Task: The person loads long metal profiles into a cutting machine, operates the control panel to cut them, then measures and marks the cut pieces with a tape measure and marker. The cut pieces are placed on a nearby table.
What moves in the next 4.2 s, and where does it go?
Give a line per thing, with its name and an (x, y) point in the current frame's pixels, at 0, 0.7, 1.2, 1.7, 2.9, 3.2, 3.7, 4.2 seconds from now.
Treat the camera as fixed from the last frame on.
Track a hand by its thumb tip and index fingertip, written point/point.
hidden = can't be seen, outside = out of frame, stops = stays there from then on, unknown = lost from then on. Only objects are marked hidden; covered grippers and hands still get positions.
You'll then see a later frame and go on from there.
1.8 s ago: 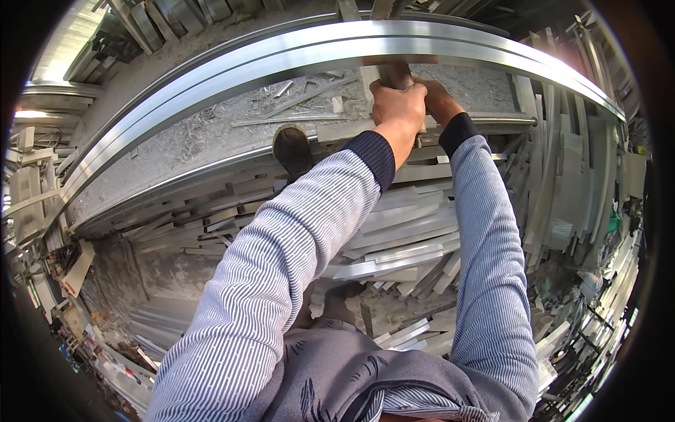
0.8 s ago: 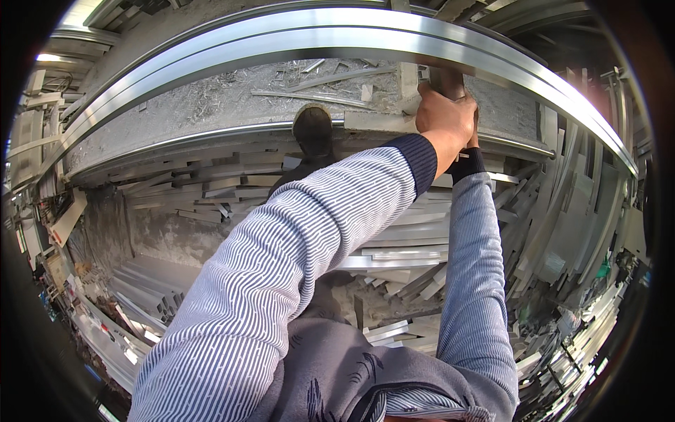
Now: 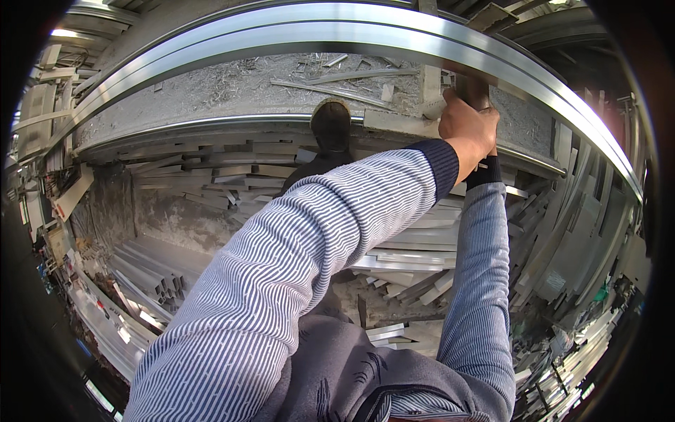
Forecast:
reddish-brown support roller: (474, 100) (474, 105) (476, 112) (476, 111) (474, 118) (474, 118) (474, 120) (476, 112)
left hand: (491, 113)/(456, 99) (489, 113)/(454, 99) (494, 110)/(467, 90) (498, 105)/(482, 93) (423, 98)/(428, 95) (425, 104)/(432, 100) (434, 106)/(441, 94) (351, 125)/(333, 99)
right hand: (492, 113)/(481, 104) (494, 117)/(483, 107) (490, 101)/(478, 93) (494, 98)/(482, 90) (476, 81)/(476, 76) (475, 83)/(476, 85) (481, 90)/(479, 90) (431, 337)/(430, 339)

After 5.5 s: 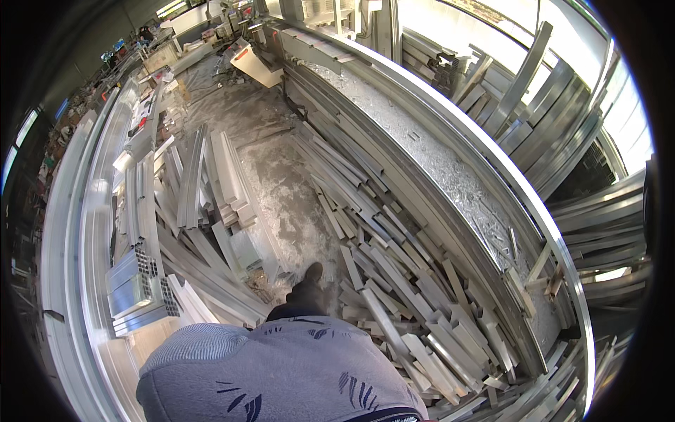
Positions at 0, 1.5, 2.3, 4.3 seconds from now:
long silver aluminium profile: (464, 124) (464, 124) (464, 124) (285, 21)
left hand: (282, 330)/(279, 330) (243, 202)/(243, 203) (213, 140)/(213, 142) (223, 43)/(224, 43)
right hand: (412, 392)/(417, 387) (301, 120)/(301, 121) (284, 102)/(286, 104) (281, 25)/(284, 18)

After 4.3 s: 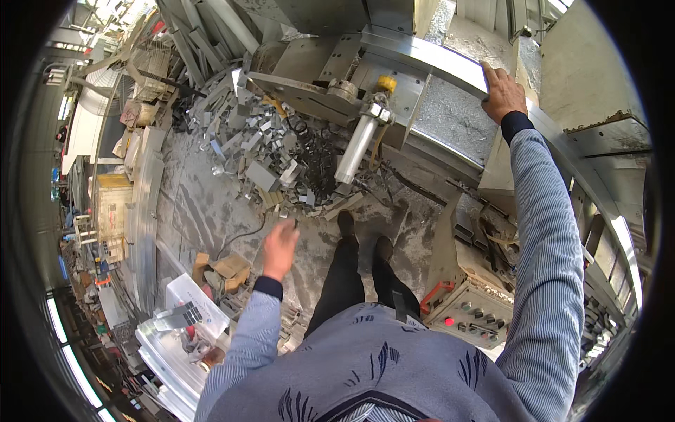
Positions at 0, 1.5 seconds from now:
long silver aluminium profile: (527, 105) (485, 82)
left hand: (296, 233)/(291, 222) (384, 48)/(368, 44)

